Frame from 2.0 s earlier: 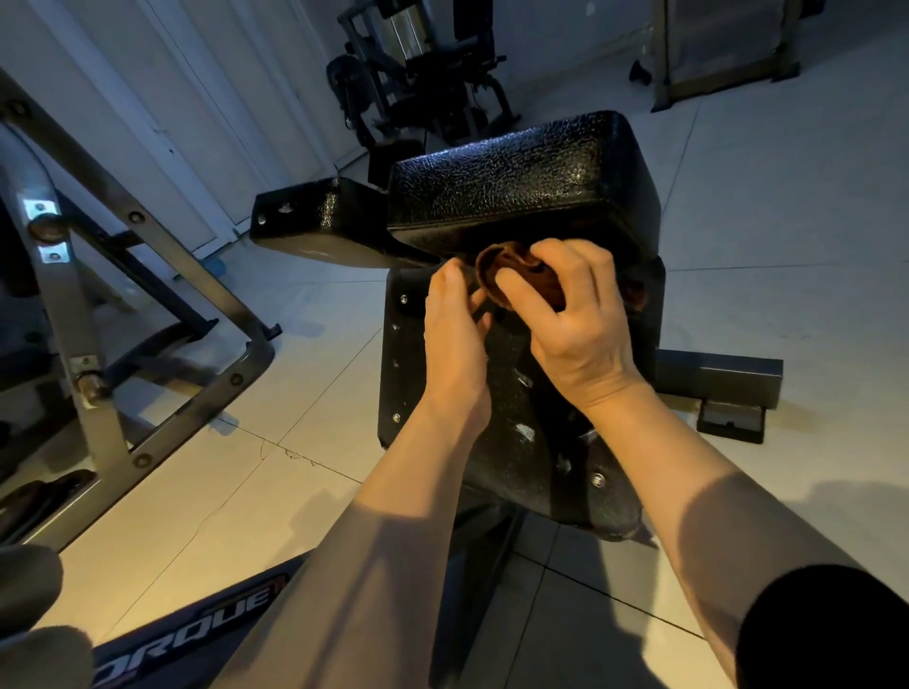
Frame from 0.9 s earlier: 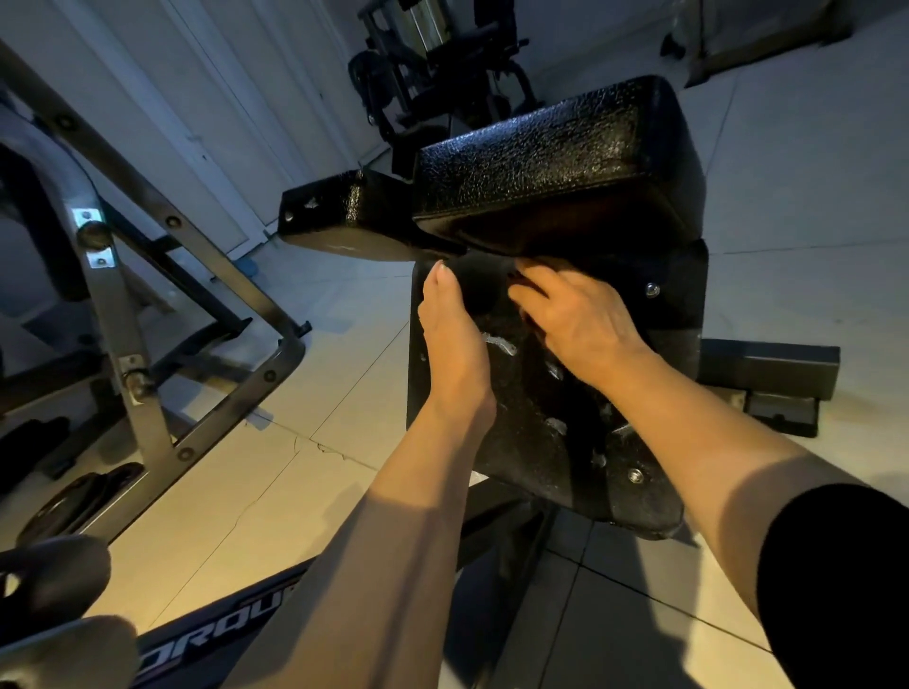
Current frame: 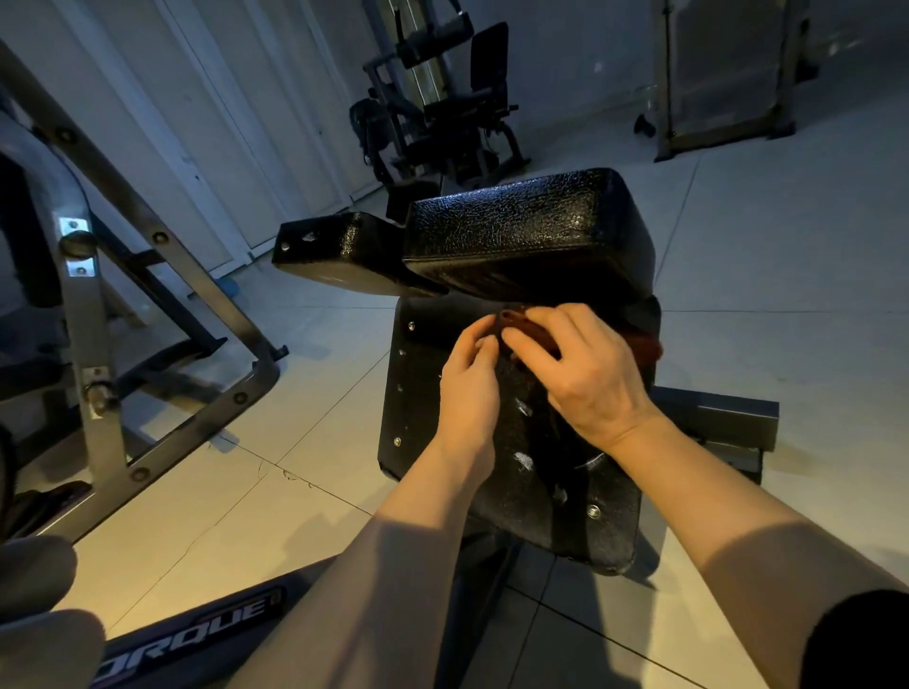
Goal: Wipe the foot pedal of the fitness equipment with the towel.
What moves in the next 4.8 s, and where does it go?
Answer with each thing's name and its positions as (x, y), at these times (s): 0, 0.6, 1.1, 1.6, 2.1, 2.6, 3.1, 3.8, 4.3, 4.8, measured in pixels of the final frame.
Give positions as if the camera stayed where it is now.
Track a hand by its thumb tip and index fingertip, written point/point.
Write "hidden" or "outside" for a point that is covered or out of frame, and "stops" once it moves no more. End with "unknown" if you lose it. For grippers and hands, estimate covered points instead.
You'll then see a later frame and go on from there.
dark reddish-brown towel: (537, 330) (467, 293) (461, 315) (496, 322) (491, 317) (487, 302) (484, 299) (531, 312) (571, 327) (526, 323)
left hand: (493, 338)/(502, 312) (495, 282)/(467, 279) (495, 300)/(485, 299) (510, 315)/(481, 317) (504, 314)/(472, 320) (502, 302)/(475, 298) (480, 286)/(457, 299) (568, 317)/(548, 299) (587, 335)/(569, 314) (548, 329)/(515, 313)
right hand: (536, 337)/(521, 320) (598, 317)/(622, 278) (583, 296)/(631, 248) (578, 302)/(633, 249) (582, 300)/(631, 255) (596, 304)/(634, 256) (586, 302)/(633, 258) (598, 300)/(635, 258) (630, 322)/(647, 277) (628, 319)/(646, 278)

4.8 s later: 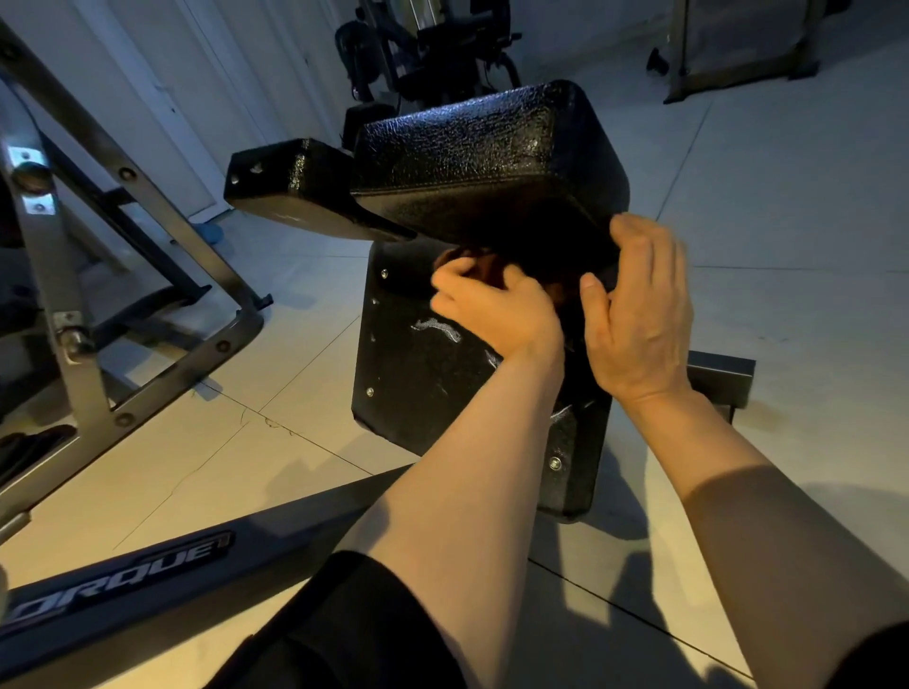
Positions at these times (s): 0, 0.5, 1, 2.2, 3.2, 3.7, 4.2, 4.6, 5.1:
dark reddish-brown towel: (489, 269) (541, 276) (578, 276) outside outside outside outside outside outside
left hand: (512, 276)/(477, 257) (555, 278)/(531, 247) (591, 283)/(560, 248) outside outside outside outside outside outside
right hand: (593, 265)/(617, 220) (600, 265)/(614, 229) (621, 280)/(620, 268) outside outside outside outside outside outside

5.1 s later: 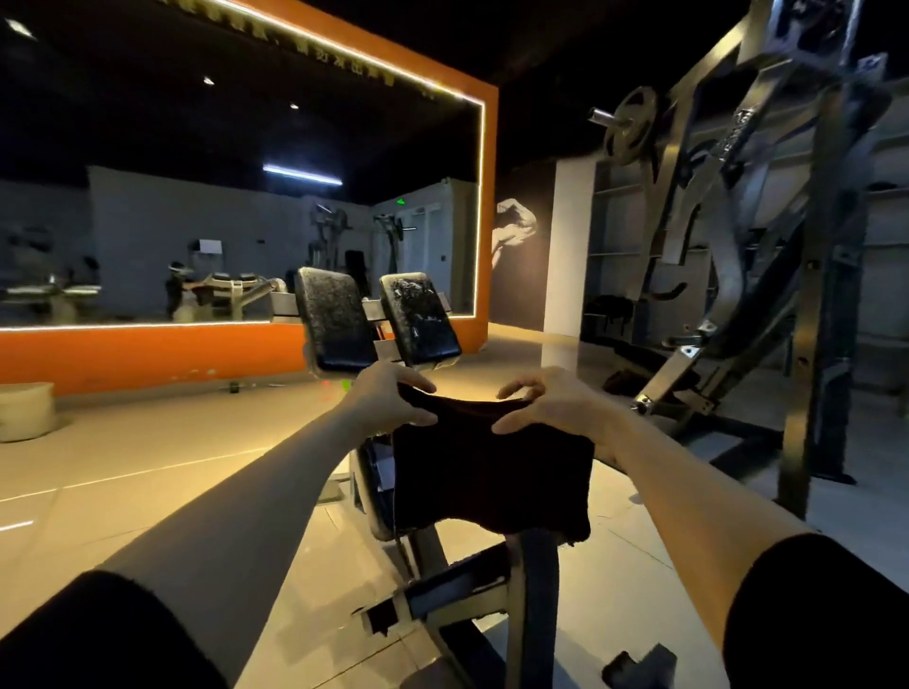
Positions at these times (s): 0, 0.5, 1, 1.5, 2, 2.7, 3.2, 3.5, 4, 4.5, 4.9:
dark reddish-brown towel: (491, 466) (588, 438) (684, 416) (672, 420) (643, 398) (574, 398) (528, 408) (520, 407) (516, 400) (511, 398) (516, 393)
left hand: (433, 411)/(433, 393) (554, 373)/(545, 379) (702, 381)/(681, 378) (651, 378)/(655, 369) (629, 368)/(622, 363) (596, 412)/(586, 406) (546, 397)/(535, 392) (537, 393)/(532, 396) (530, 397)/(529, 401) (532, 398)/(532, 401) (533, 399)/(535, 394)
right hand: (492, 423)/(495, 403) (614, 387)/(617, 408) (679, 359)/(669, 371) (670, 386)/(648, 369) (645, 375)/(634, 358) (570, 370)/(559, 367) (529, 398)/(520, 400) (523, 400)/(513, 399) (516, 398)/(517, 396) (512, 397)/(513, 393) (519, 391)/(524, 394)

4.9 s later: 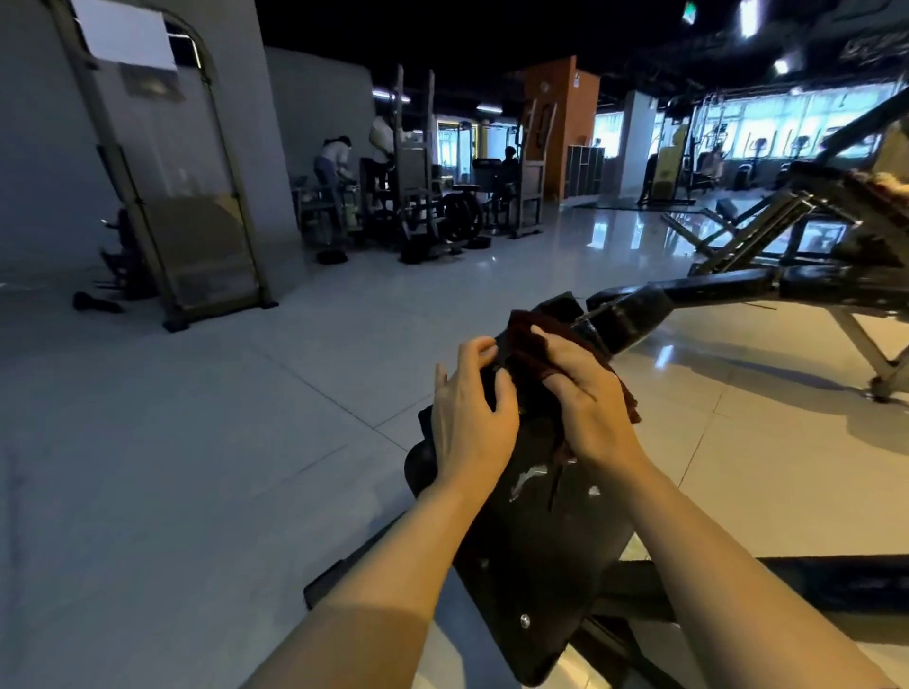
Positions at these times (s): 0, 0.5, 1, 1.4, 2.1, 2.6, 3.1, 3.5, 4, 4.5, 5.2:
dark reddish-brown towel: (547, 355) (536, 369) (548, 355) (543, 356) (522, 384) (569, 363) (569, 329) (594, 332) (542, 333) (581, 323) (572, 322)
left hand: (505, 370)/(502, 348) (499, 381)/(492, 357) (506, 394)/(480, 354) (507, 400)/(481, 357) (495, 409)/(479, 359) (497, 412)/(480, 357) (496, 412)/(478, 356) (498, 414)/(479, 356) (498, 413)/(477, 357) (501, 411)/(481, 354) (513, 421)/(487, 367)
right hand: (545, 364)/(523, 337) (546, 356)/(529, 325) (548, 366)/(538, 334) (554, 360)/(541, 329) (539, 377)/(524, 340) (581, 369)/(568, 333) (574, 363)/(562, 332) (600, 367)/(581, 335) (568, 365)/(541, 331) (594, 367)/(573, 324) (576, 357)/(560, 324)

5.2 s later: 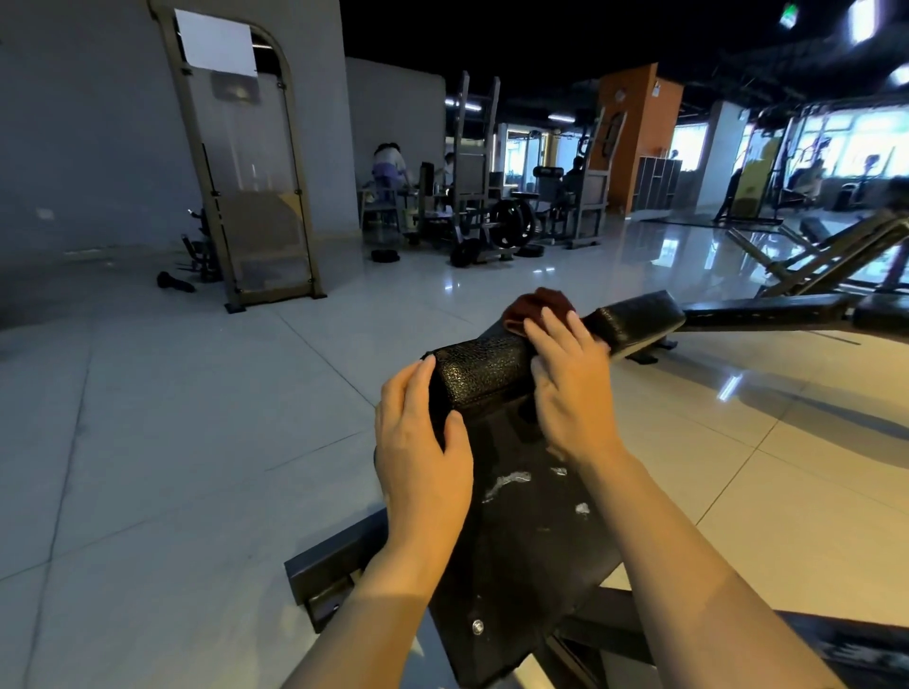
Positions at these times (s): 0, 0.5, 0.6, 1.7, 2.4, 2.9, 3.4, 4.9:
dark reddish-brown towel: (540, 317) (516, 342) (512, 347) (408, 401) (386, 469) (406, 380) (394, 415) (373, 420)
left hand: (451, 407)/(429, 350) (440, 416)/(425, 361) (431, 415)/(416, 364) (404, 420)/(379, 364) (388, 450)/(385, 425) (419, 393)/(408, 366) (395, 424)/(390, 396) (392, 425)/(370, 386)
right hand: (539, 354)/(530, 318) (529, 361)/(511, 326) (526, 365)/(508, 327) (408, 424)/(413, 383) (462, 424)/(461, 362) (463, 422)/(460, 361) (465, 427)/(462, 362) (459, 423)/(460, 361)

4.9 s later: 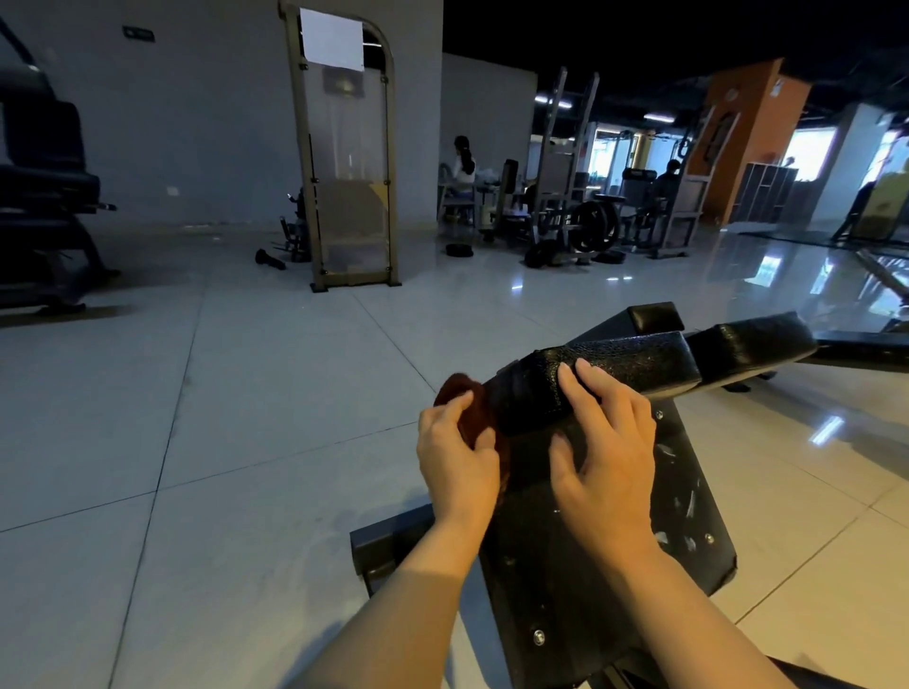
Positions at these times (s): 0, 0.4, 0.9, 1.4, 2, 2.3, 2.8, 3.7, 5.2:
dark reddish-brown towel: (469, 412) (474, 410) (504, 362) (477, 433) (478, 373) (490, 365) (484, 385) (474, 397) (498, 485)
left hand: (487, 420)/(468, 378) (477, 397)/(470, 374) (526, 379)/(514, 343) (478, 420)/(477, 403) (495, 395)/(495, 367) (503, 382)/(502, 355) (498, 412)/(496, 379) (469, 371)/(455, 351) (486, 482)/(504, 463)
right hand: (564, 428)/(570, 364) (563, 428)/(571, 365) (560, 430)/(567, 363) (562, 432)/(569, 366) (561, 431)/(570, 363) (562, 437)/(570, 365) (556, 445)/(570, 367) (556, 443)/(571, 365) (563, 466)/(574, 423)

